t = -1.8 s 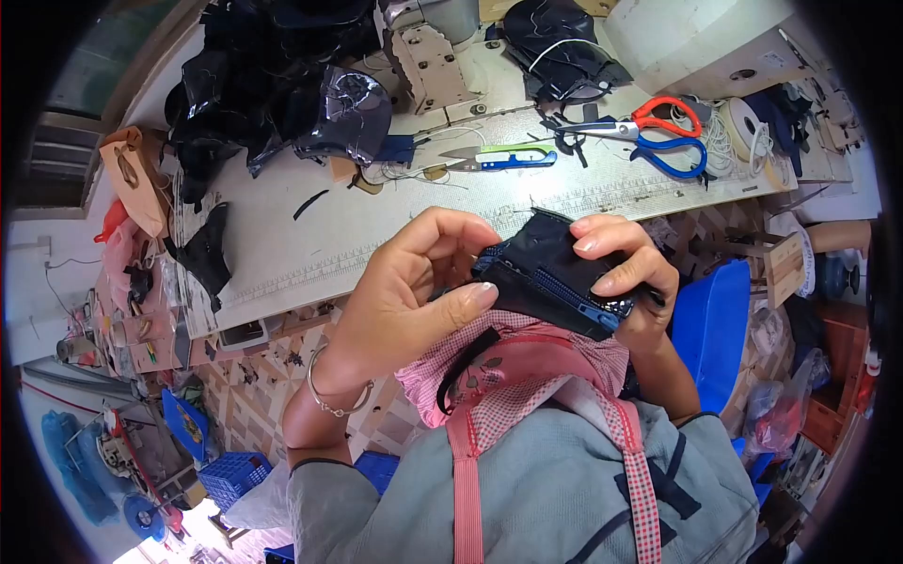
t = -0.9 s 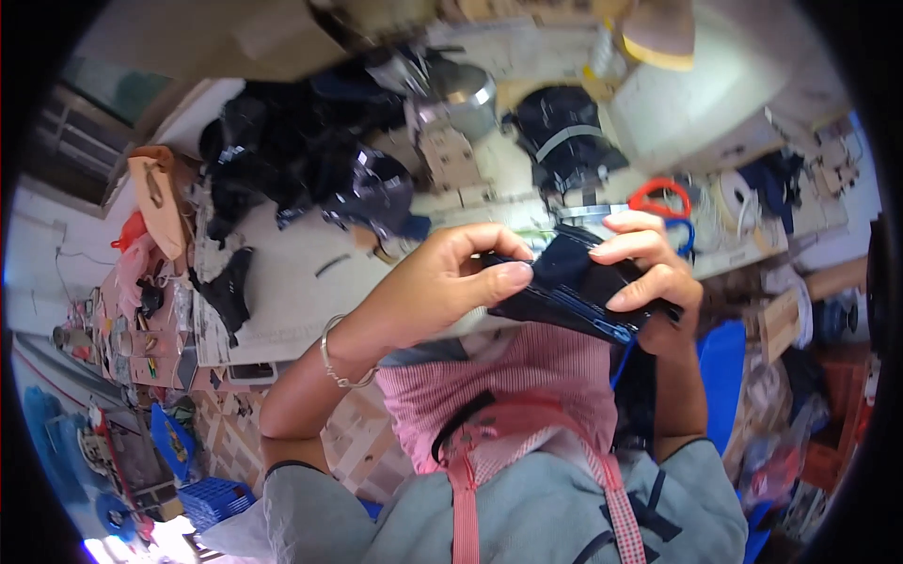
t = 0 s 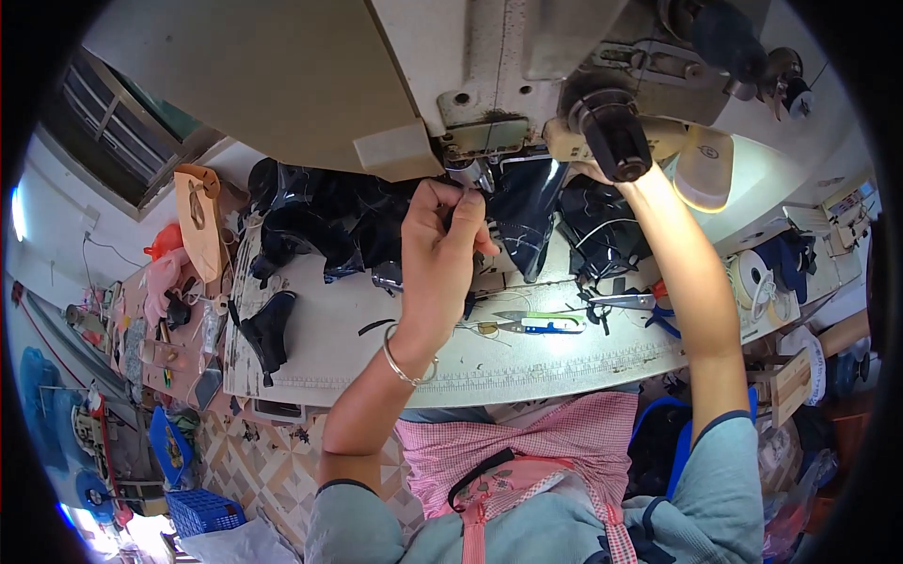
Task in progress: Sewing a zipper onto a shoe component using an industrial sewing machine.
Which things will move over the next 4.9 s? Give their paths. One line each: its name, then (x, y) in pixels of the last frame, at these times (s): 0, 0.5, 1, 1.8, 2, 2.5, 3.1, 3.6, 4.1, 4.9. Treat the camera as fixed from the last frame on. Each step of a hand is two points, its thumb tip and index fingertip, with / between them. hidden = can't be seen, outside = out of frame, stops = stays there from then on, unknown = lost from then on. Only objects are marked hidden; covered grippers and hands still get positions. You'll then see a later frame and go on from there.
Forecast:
black patent shoe upper with blue zipper: (519, 209) (499, 200) (492, 203) (500, 201) (504, 202) (497, 197) (509, 206) stops
left hand: (480, 194)/(472, 210) (477, 202)/(469, 220) (449, 208)/(448, 162) (457, 200)/(463, 184) (465, 208)/(469, 193) (449, 195)/(459, 174) (468, 216)/(475, 202) stops
right hand: (575, 160)/(565, 134) (543, 231)/(525, 172) (559, 208)/(527, 178) (556, 204)/(524, 164) (556, 206)/(522, 167) (548, 202)/(530, 177) (556, 220)/(519, 185) (559, 221)/(528, 195) (568, 225)/(531, 198) (554, 229)/(530, 198)

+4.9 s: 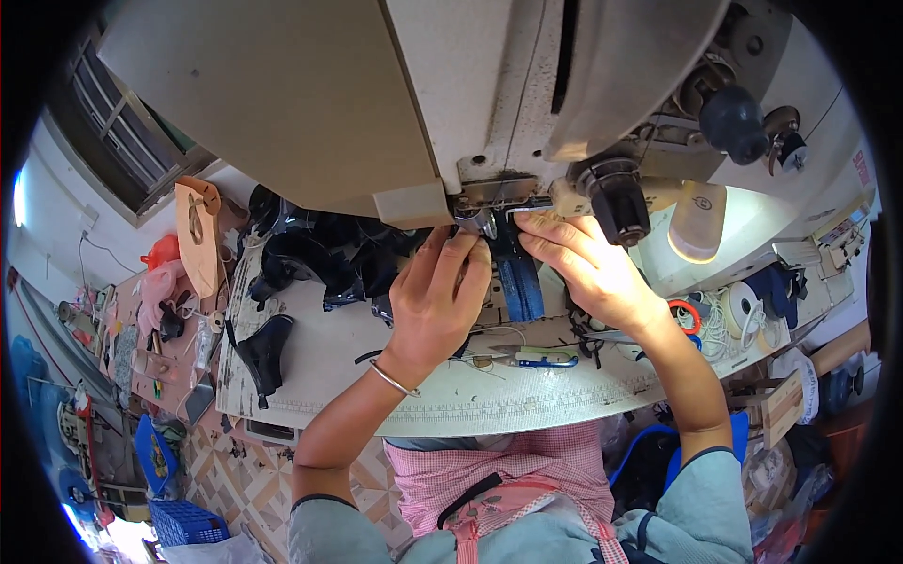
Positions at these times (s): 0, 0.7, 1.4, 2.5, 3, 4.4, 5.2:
black patent shoe upper with blue zipper: (506, 243) (506, 239) (507, 234) (505, 257) (506, 257) (518, 253) (492, 229)
left hand: (470, 257)/(480, 243) (468, 258)/(475, 234) (479, 250)/(481, 269) (477, 228)/(480, 242) (473, 223)/(476, 236) (476, 228)/(475, 238) (464, 229)/(458, 200)
right hand: (551, 269)/(530, 239) (548, 267)/(528, 237) (523, 302)/(520, 255) (558, 269)/(529, 231) (560, 259)/(531, 219) (776, 285)/(790, 251) (552, 230)/(526, 200)

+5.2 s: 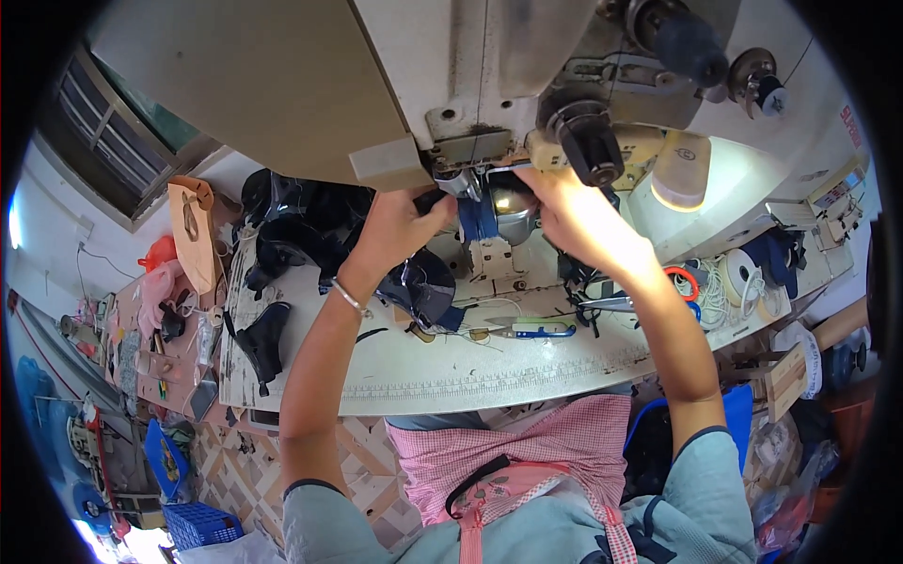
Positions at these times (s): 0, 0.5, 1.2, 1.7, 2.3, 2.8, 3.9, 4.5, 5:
black patent shoe upper with blue zipper: (480, 200) (479, 193) (494, 207) (496, 209) (494, 204) (497, 209) stops
left hand: (452, 202)/(444, 174) (438, 189)/(441, 170) (446, 222)/(455, 203) (452, 226)/(460, 208) (446, 216)/(456, 201) (460, 228)/(464, 212) unknown
right hand: (540, 197)/(512, 169) (540, 170)/(531, 162) (543, 214)/(511, 186) (539, 223)/(518, 197) (534, 215)/(518, 194) (539, 222)/(513, 196) (549, 226)/(513, 203) stops

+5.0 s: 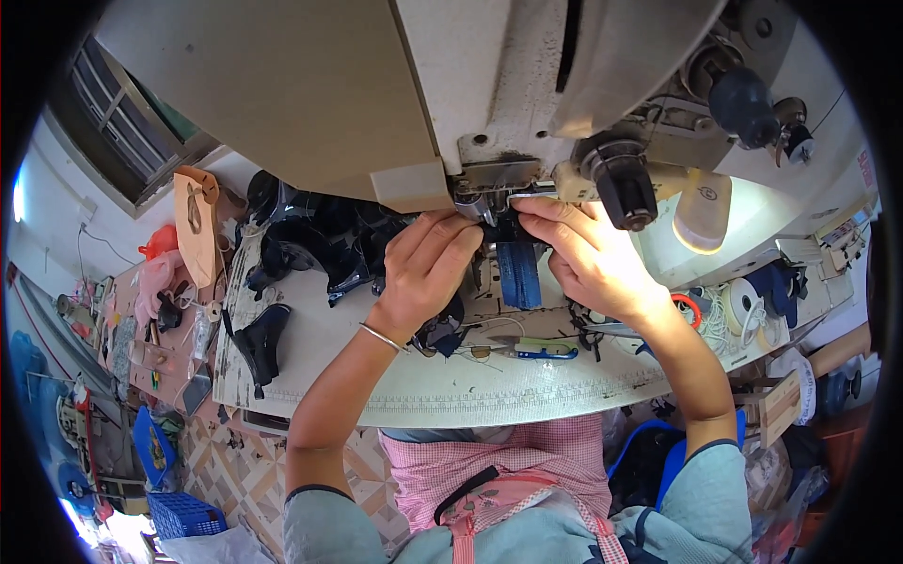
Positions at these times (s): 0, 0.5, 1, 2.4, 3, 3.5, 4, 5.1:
black patent shoe upper with blue zipper: (508, 233) (505, 235) (503, 233) (517, 235) (505, 253) (506, 253) (512, 244) (519, 242)
left hand: (467, 238)/(475, 228) (463, 227)/(468, 224) (462, 231)/(467, 220) (481, 221)/(480, 232) (482, 216)/(480, 230) (478, 212)/(478, 212) (475, 203)/(477, 213) (476, 212)/(475, 216)
right hand: (568, 247)/(531, 222) (561, 257)/(533, 228) (553, 261)/(532, 227) (527, 277)/(531, 247) (545, 255)/(529, 230) (549, 244)/(528, 222) (627, 263)/(616, 244) (688, 256)/(707, 229)

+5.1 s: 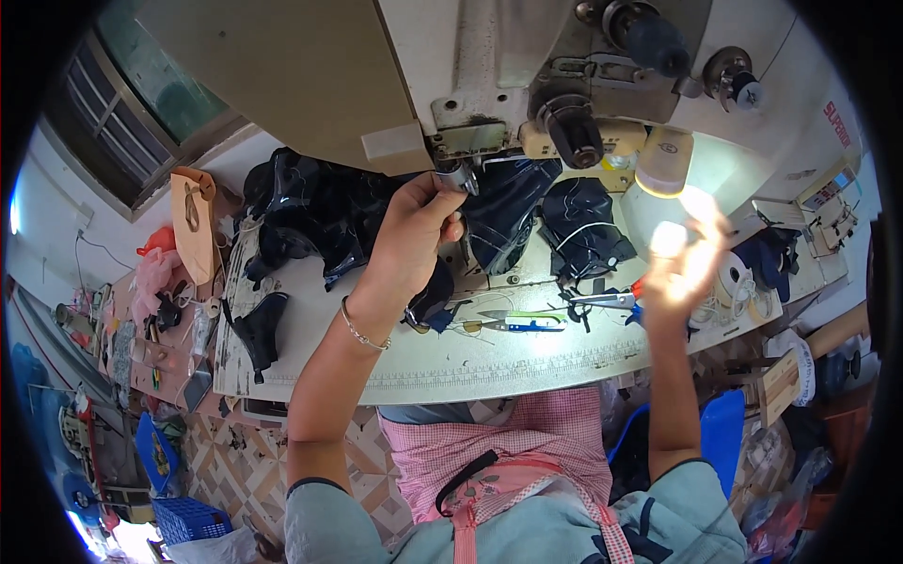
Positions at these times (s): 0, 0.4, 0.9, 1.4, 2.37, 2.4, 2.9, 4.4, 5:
black patent shoe upper with blue zipper: (504, 209) (607, 216) (504, 374) (415, 386) (280, 400) (273, 399) (291, 275) stops
black patent shoe upper with blue zipper: (258, 327) (258, 327) (258, 327) (258, 327) (272, 332) (272, 322) (336, 351) (325, 359) (372, 397)
left hand: (464, 188)/(463, 192) (438, 247)/(460, 257) (453, 431)/(449, 398) (365, 429)/(360, 413) (284, 403)/(289, 418) (278, 402)/(286, 415) (296, 383)/(300, 355) (328, 411)/(318, 383) (348, 425)/(344, 421)
right hand: (671, 222)/(687, 195) (625, 217)/(637, 198) (517, 399)/(516, 375) (489, 397)/(499, 390) (295, 322)/(290, 296) (298, 319)/(295, 293) (371, 332)/(345, 338) (363, 425)/(331, 399) (365, 400)/(349, 365)

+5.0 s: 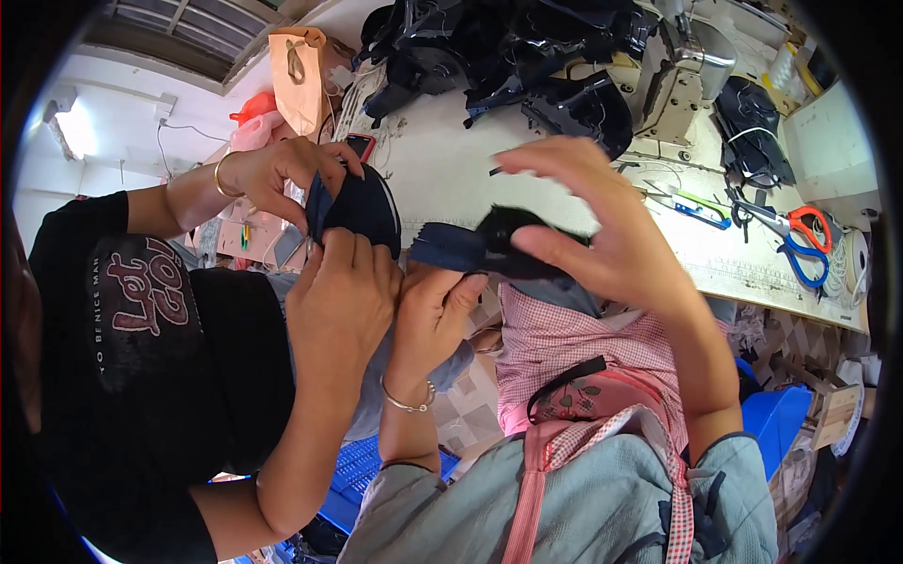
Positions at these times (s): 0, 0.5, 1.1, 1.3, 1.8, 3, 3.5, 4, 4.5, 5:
black patent shoe upper with blue zipper: (515, 247) (520, 303) (525, 311) (512, 309) (369, 243) stops
left hand: (480, 276)/(473, 272) (482, 289)/(476, 273) (494, 289)/(498, 290) (477, 284)/(486, 291) (414, 240)/(422, 226) (486, 234)/(486, 218) (481, 247)/(482, 231) (477, 231)/(475, 216) (475, 231)/(476, 214) (647, 97)/(639, 96)
right hand: (522, 242)/(511, 193) (498, 277)/(491, 268) (507, 282)/(497, 269) (502, 283)/(492, 269) (510, 239)/(494, 209) (548, 242)/(543, 229) (546, 243)/(540, 231) (546, 232)/(541, 225) (547, 232)/(542, 226) (510, 241)/(506, 217)

